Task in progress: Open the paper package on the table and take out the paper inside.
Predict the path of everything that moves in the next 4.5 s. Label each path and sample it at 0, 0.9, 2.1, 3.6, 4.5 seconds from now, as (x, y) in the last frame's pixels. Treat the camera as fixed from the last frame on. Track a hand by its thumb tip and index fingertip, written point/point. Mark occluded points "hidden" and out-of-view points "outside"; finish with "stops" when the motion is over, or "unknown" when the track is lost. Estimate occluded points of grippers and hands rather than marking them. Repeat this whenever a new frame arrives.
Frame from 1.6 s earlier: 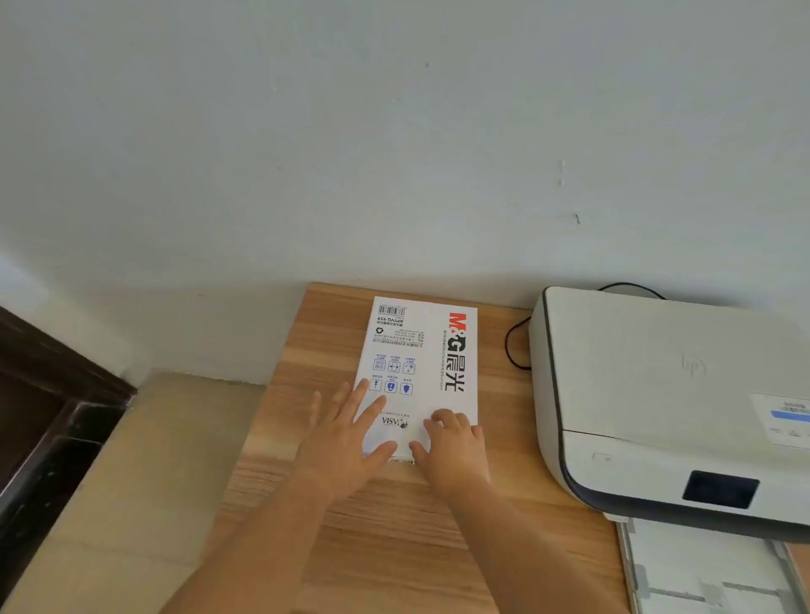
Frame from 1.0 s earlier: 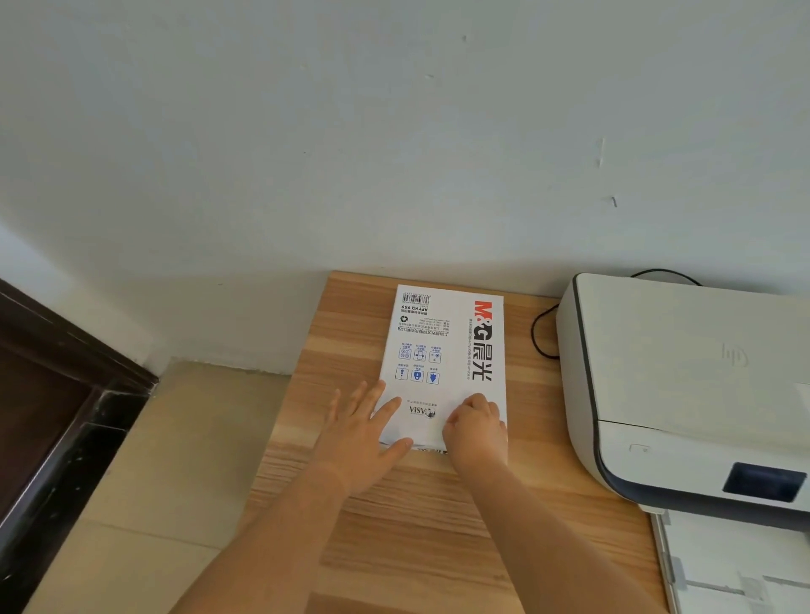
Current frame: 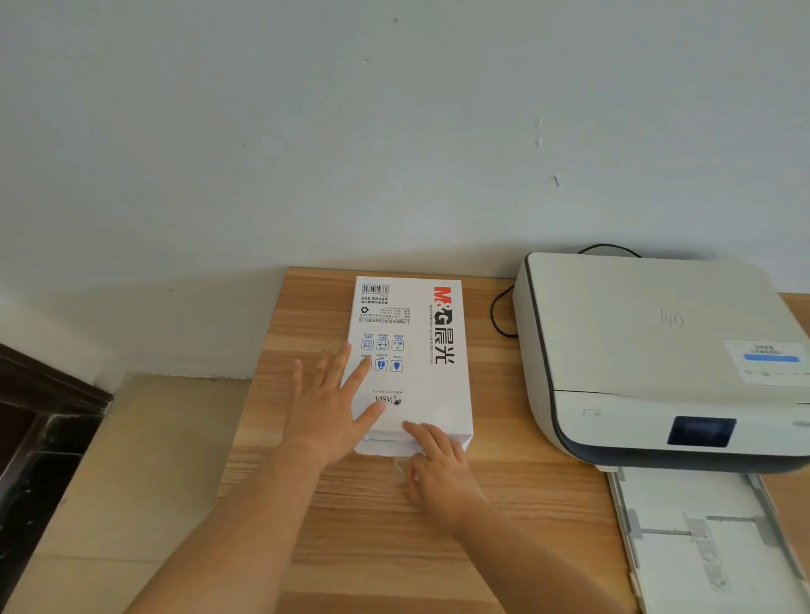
left hand: (381, 399)/(366, 352) (376, 400)/(359, 370) (421, 450)/(408, 398) (394, 428)/(390, 407) (373, 424)/(384, 412)
right hand: (412, 477)/(417, 486) (426, 429)/(431, 399) (465, 454)/(494, 422) (419, 406)/(432, 359) (415, 416)/(428, 365)

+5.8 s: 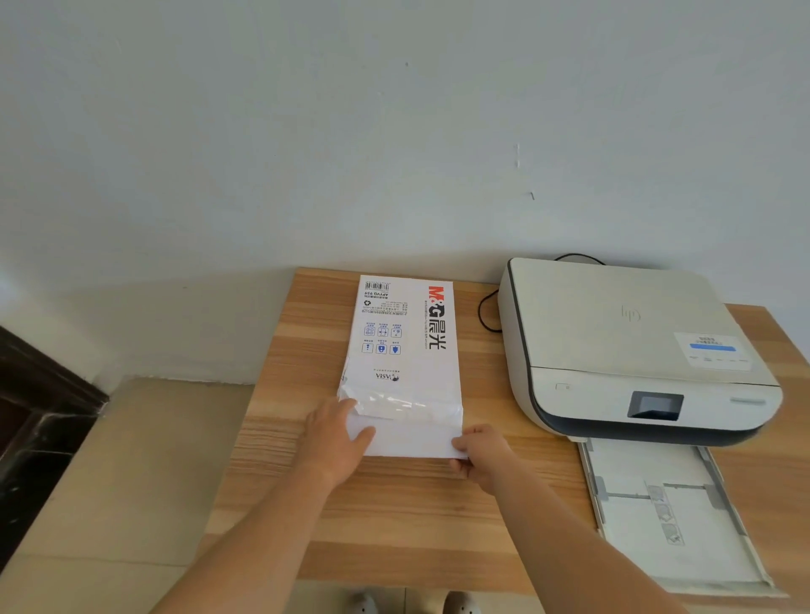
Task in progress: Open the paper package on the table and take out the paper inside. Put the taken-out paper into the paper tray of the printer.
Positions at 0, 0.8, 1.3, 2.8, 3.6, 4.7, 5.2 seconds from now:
stack of white paper sheets: (405, 436) (398, 447) (395, 448) (392, 537) (374, 467) (641, 462) (767, 454)
left hand: (371, 425)/(354, 400) (341, 443)/(352, 421) (345, 443)/(353, 419) (311, 549)/(317, 498) (282, 522)/(268, 436) (552, 522)/(519, 446) (691, 511)/(658, 438)
right hand: (456, 449)/(460, 438) (446, 448)/(443, 438) (443, 454)/(445, 432) (468, 578)/(463, 534) (485, 547)/(496, 463) (740, 535)/(729, 456) outside

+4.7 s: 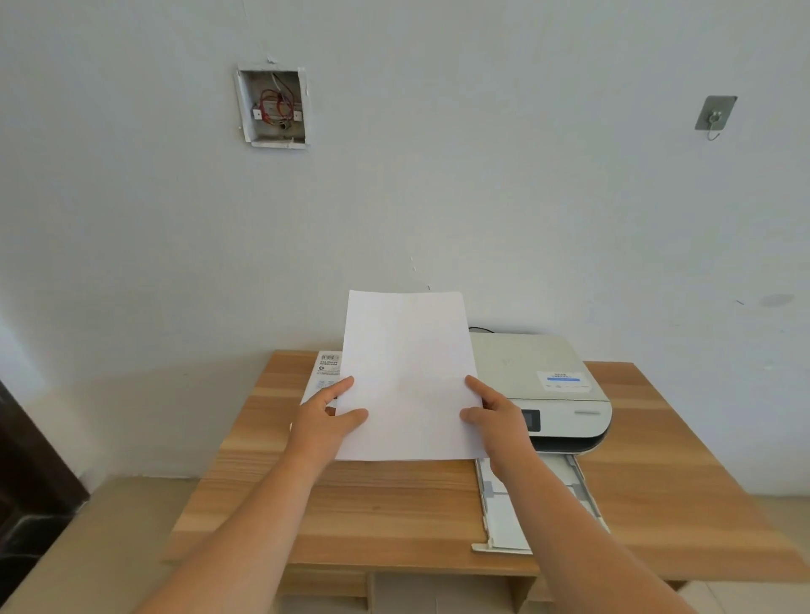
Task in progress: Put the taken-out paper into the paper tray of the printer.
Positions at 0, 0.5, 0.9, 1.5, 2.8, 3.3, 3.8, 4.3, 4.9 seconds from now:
stack of white paper sheets: (408, 375) (488, 381) (505, 368) (534, 374) (567, 464) (568, 492) (565, 518) (560, 526) (555, 519)
left hand: (366, 408)/(353, 374) (450, 411)/(436, 379) (470, 394)/(459, 365) (505, 398)/(490, 371) (531, 470)/(521, 457) (529, 504)/(522, 492) (529, 540)/(521, 525) (516, 554)/(516, 546) (509, 550)/(511, 544)
right hand: (467, 416)/(467, 381) (544, 424)/(543, 391) (556, 408)/(556, 377) (585, 406)/(579, 380) (630, 482)/(614, 467) (631, 508)/(615, 498) (632, 543)/(613, 529) (630, 561)/(611, 550) (618, 545)/(605, 543)

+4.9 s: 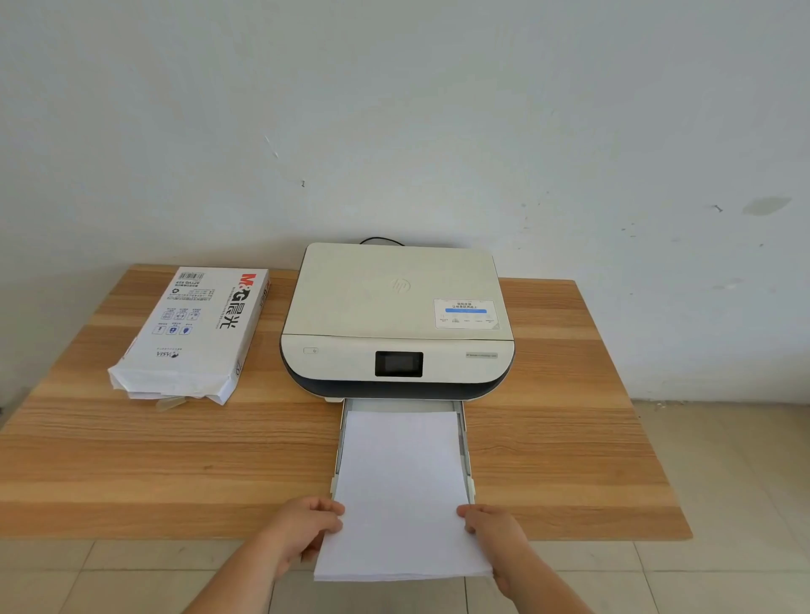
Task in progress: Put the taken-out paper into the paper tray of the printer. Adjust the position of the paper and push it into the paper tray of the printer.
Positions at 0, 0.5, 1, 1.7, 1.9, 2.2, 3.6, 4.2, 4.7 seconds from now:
stack of white paper sheets: (402, 491) (403, 487) (405, 459) stops
left hand: (333, 533)/(340, 522) (335, 524)/(341, 514) (335, 485)/(347, 467) (339, 466)/(344, 445) (339, 467)/(345, 446) (337, 471)/(344, 452) (371, 502)/(392, 449) stops
right hand: (467, 522)/(455, 518) (471, 515)/(458, 517) (467, 478)/(453, 467) (458, 454)/(449, 443) (456, 454)/(449, 444) (456, 457)/(450, 447) (434, 505)/(418, 443) (437, 508)/(424, 444) (431, 507)/(422, 444)

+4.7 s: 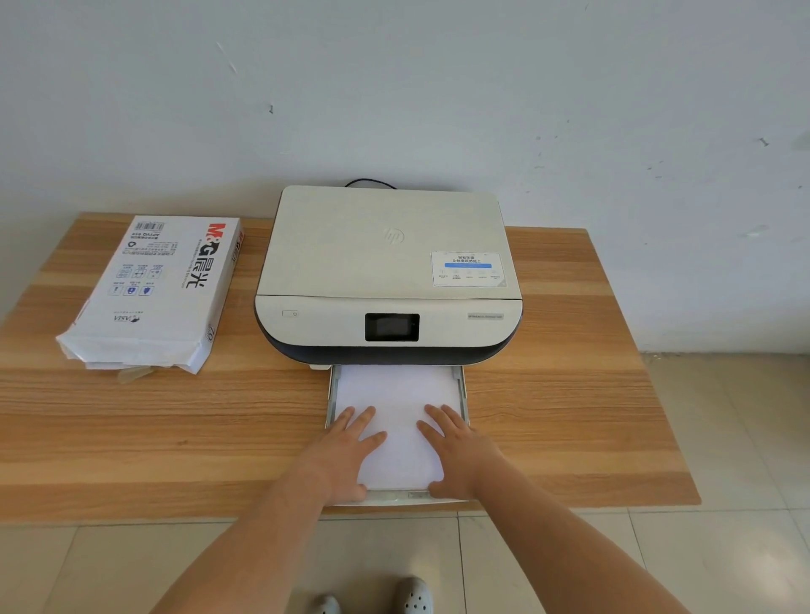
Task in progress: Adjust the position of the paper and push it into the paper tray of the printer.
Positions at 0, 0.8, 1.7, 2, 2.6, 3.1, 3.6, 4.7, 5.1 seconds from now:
left hand: (364, 481)/(388, 426) (371, 472)/(386, 423) (385, 455)/(383, 408) (383, 461)/(378, 416) (392, 468)/(395, 430) (378, 477)/(372, 449) (374, 477)/(373, 447) (359, 482)/(381, 442) (359, 479)/(381, 442)
right hand: (429, 480)/(419, 413) (426, 467)/(420, 413) (416, 452)/(420, 404) (415, 463)/(418, 414) (416, 465)/(412, 423) (424, 481)/(420, 433) (426, 475)/(420, 435) (432, 482)/(420, 435) (431, 480)/(420, 434)

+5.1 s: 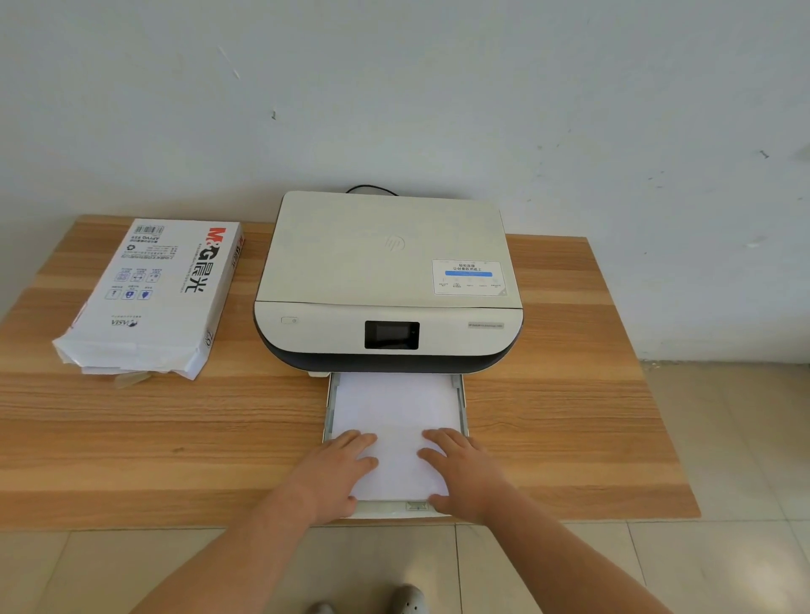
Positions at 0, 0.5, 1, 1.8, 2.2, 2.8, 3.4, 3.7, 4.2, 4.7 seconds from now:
left hand: (357, 489)/(379, 451) (356, 484)/(379, 447) (337, 412)/(325, 413) (334, 406)/(330, 420) (331, 407)/(329, 418) (341, 407)/(332, 415) (340, 406)/(334, 413) (337, 404)/(335, 412) (336, 404)/(333, 405) (343, 404)/(334, 411)
right hand: (429, 491)/(418, 444) (424, 477)/(420, 435) (456, 410)/(465, 421) (455, 408)/(465, 414) (455, 400)/(465, 417) (456, 406)/(462, 415) (457, 406)/(461, 414) (458, 405)/(461, 415) (460, 407)/(464, 411) (459, 411)/(463, 418)

